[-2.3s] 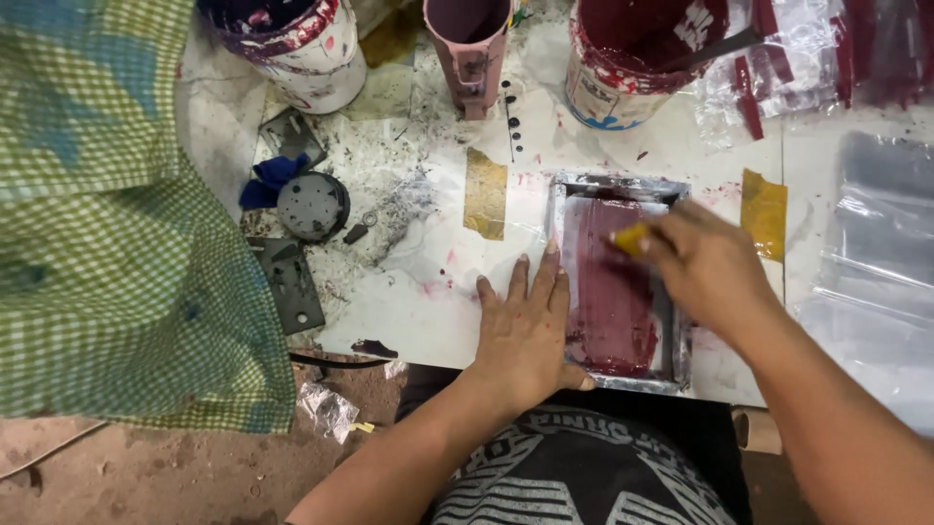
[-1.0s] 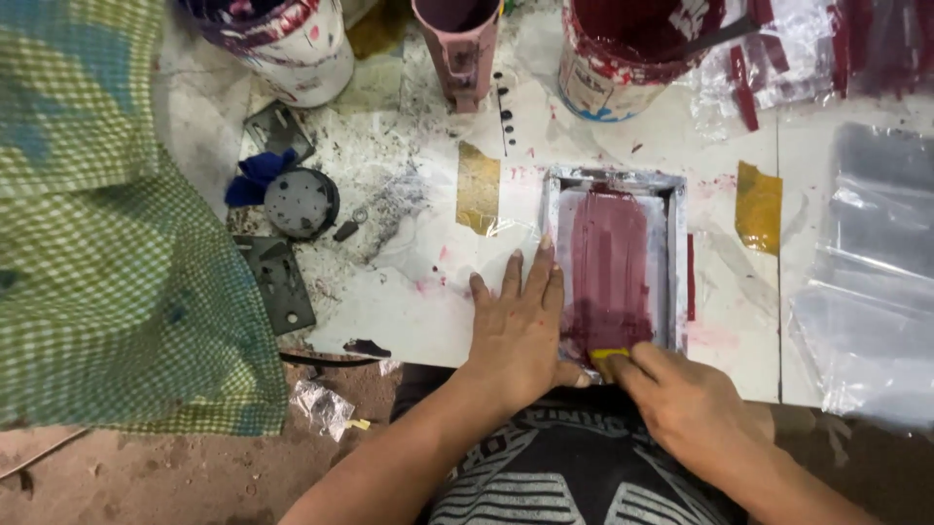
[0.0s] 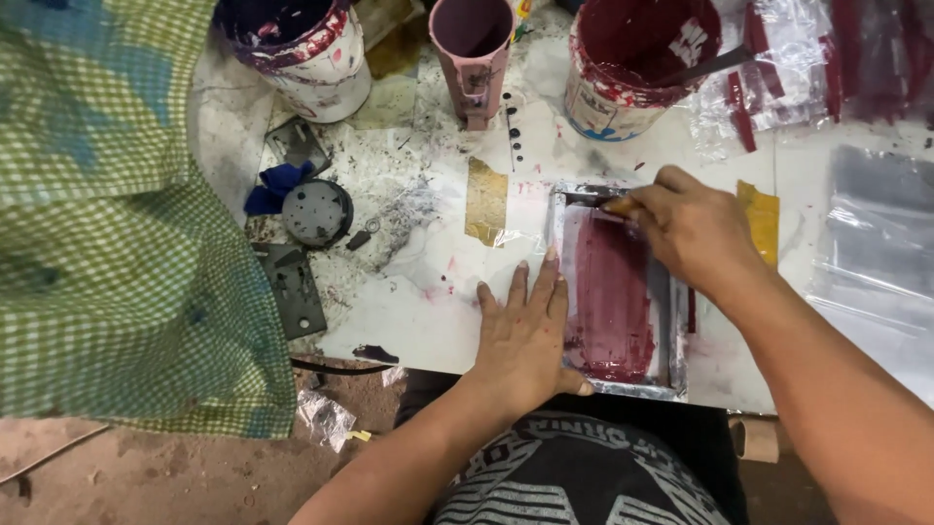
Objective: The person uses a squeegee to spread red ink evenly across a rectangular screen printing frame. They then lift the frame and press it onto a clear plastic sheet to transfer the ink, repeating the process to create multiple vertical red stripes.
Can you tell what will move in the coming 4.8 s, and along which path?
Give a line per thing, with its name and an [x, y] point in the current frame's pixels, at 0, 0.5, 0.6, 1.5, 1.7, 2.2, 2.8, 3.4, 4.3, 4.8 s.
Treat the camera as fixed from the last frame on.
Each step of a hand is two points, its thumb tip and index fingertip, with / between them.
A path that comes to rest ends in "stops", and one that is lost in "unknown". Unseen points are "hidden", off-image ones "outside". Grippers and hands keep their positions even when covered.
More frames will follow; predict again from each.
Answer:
small yellow squeegee: [619, 209] [608, 346] [607, 363] [609, 382] [612, 383] [621, 387] [621, 387] [609, 390] [517, 371] [512, 381]
rectangular metal screen printing frame: [617, 292] [617, 292] [617, 292] [617, 292] [617, 292] [617, 292] [618, 291] [614, 295] [518, 264] [514, 282]
left hand: [590, 392]/[562, 284] [591, 392]/[562, 283] [592, 392]/[563, 280] [591, 351]/[567, 280] [587, 350]/[566, 281] [582, 311]/[564, 269] [571, 281]/[549, 290] [559, 282]/[541, 290] [460, 265]/[451, 280] [459, 281]/[449, 295]
right hand: [626, 212]/[629, 201] [634, 359]/[617, 344] [636, 376]/[617, 357] [634, 396]/[616, 375] [623, 412]/[619, 379] [762, 357]/[767, 328] [748, 341]/[761, 327] stops

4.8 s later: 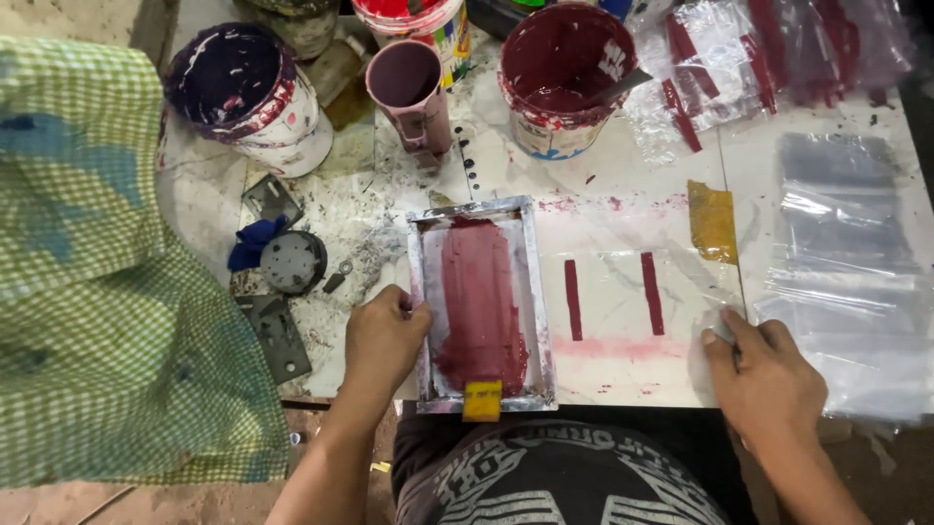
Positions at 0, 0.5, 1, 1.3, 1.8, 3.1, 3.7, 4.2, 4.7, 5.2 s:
small yellow squeegee: [483, 400] [500, 398] [502, 396] [502, 396] [506, 397] [506, 392] stops
rectangular metal screen printing frame: [479, 303] [499, 307] [501, 306] stops
left hand: [423, 309]/[415, 324] [439, 308]/[429, 323] [443, 307]/[432, 321] [443, 306]/[433, 318] [445, 307]/[435, 318] [445, 303]/[434, 316] [447, 300]/[433, 313] stops

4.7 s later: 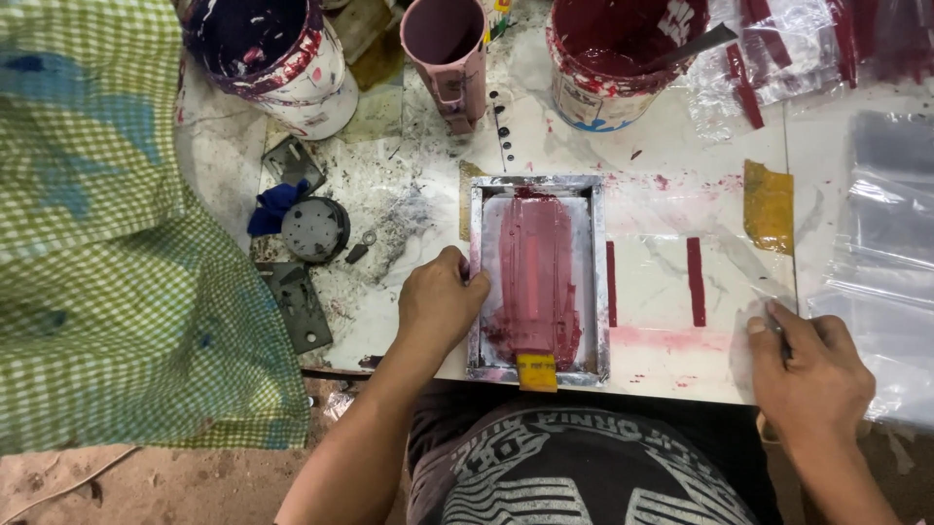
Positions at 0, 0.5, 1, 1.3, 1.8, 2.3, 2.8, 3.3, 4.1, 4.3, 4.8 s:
small yellow squeegee: [537, 370] [537, 371] [536, 372] [536, 372] [535, 376] [523, 362] [550, 238] [527, 215] [522, 362] [541, 290] [527, 272]
left hand: [480, 276]/[464, 287] [481, 276]/[463, 285] [481, 276]/[465, 284] [480, 276]/[466, 284] [480, 316]/[464, 269] [491, 342]/[474, 280] [500, 380]/[472, 291] [500, 382]/[472, 290] [505, 377]/[479, 286] [504, 379]/[478, 283] [499, 385]/[472, 291]
right hand: [763, 321]/[776, 304] [764, 323]/[777, 304] [762, 323]/[776, 304] [760, 324]/[777, 305] [706, 365]/[712, 328] [538, 376]/[539, 365] [564, 250]/[575, 235] [535, 226]/[538, 216] [553, 368]/[531, 361] [545, 291]/[540, 293] [539, 293]/[539, 282]

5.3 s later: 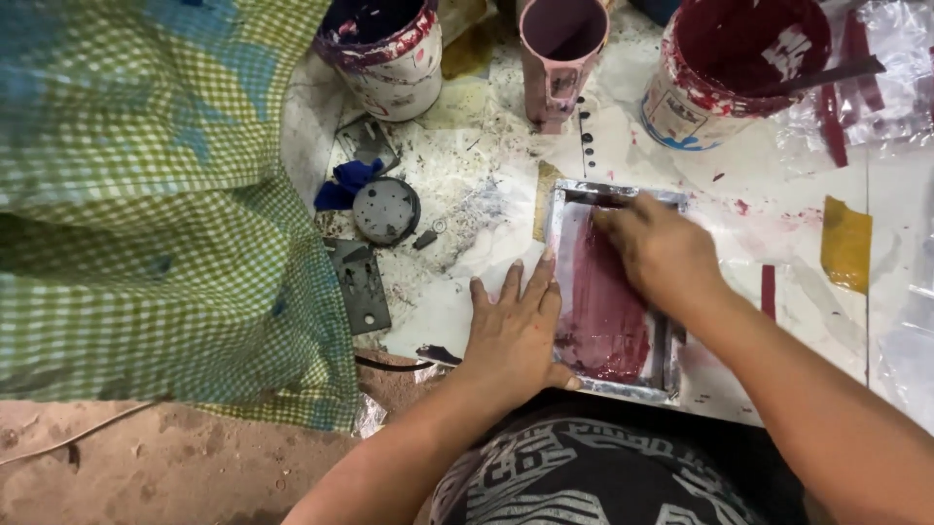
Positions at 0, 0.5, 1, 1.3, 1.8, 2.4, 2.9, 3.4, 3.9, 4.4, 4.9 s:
small yellow squeegee: [604, 222] [613, 336] [606, 255] [616, 363] [605, 362] [599, 236] [606, 291] [612, 214] [613, 223] [596, 311] [621, 216]
right hand: [612, 230]/[613, 225] [635, 332]/[623, 323] [616, 269]/[620, 265] [628, 367]/[620, 356] [630, 375]/[613, 351] [605, 251]/[609, 249] [627, 296]/[633, 291] [615, 219]/[621, 211] [622, 218]/[625, 210] [623, 327]/[612, 307] [625, 225]/[628, 211]

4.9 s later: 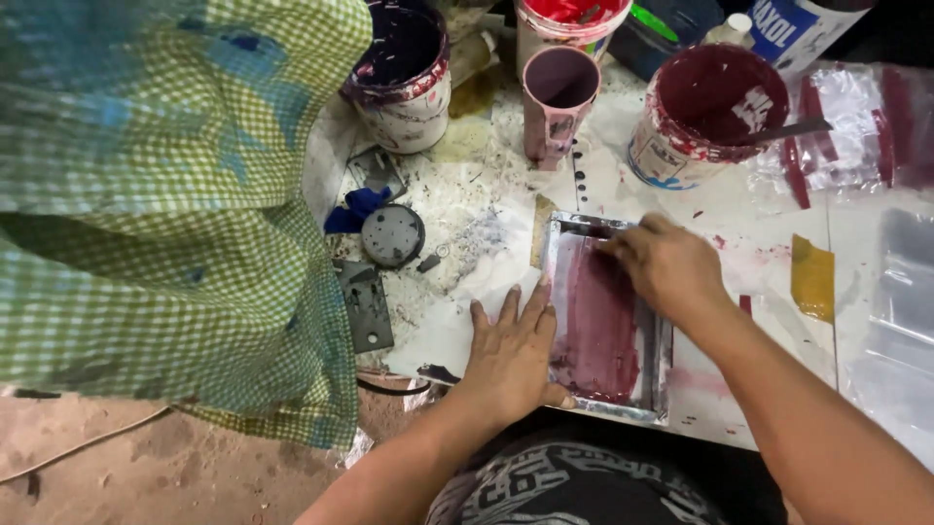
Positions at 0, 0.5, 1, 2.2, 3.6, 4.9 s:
small yellow squeegee: [610, 248] [606, 247] [590, 331] [601, 229] [605, 255] [599, 397]
left hand: [570, 404]/[548, 312] [569, 405]/[547, 313] [567, 401]/[549, 309] [568, 404]/[546, 313] [569, 402]/[547, 312] [568, 341]/[544, 307]
right hand: [613, 256]/[616, 244] [612, 249]/[614, 240] [614, 340]/[607, 327] [606, 233]/[609, 228] [605, 252]/[611, 245] [662, 418]/[662, 381]

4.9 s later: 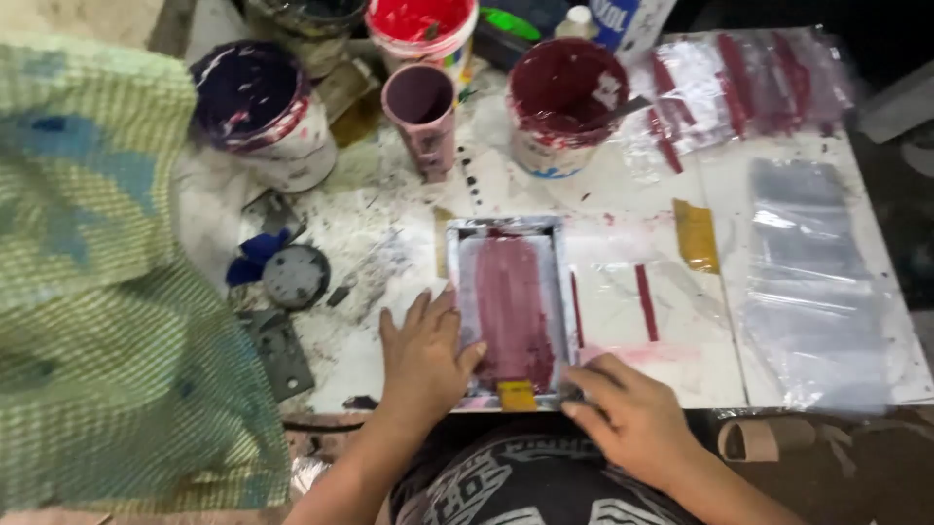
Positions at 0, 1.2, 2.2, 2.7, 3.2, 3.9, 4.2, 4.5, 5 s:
small yellow squeegee: [515, 394] [516, 397] [330, 383] [319, 364] stops
rectangular metal screen printing frame: [511, 312] [512, 312] [338, 292] [333, 275] stops
left hand: [480, 345]/[457, 316] [465, 309]/[448, 329] [276, 289]/[266, 301] [265, 274]/[262, 281] [277, 273]/[271, 283] [456, 303]/[437, 282] [475, 304]/[455, 292] [475, 304]/[459, 303] [469, 303]/[463, 307]
right hand: [574, 402]/[570, 367] [712, 326]/[710, 314] [709, 322]/[712, 312] [712, 325]/[715, 308] [710, 321]/[714, 311] [740, 332]/[740, 318] [732, 314]/[740, 289] [723, 310]/[723, 298] [720, 312]/[714, 309]

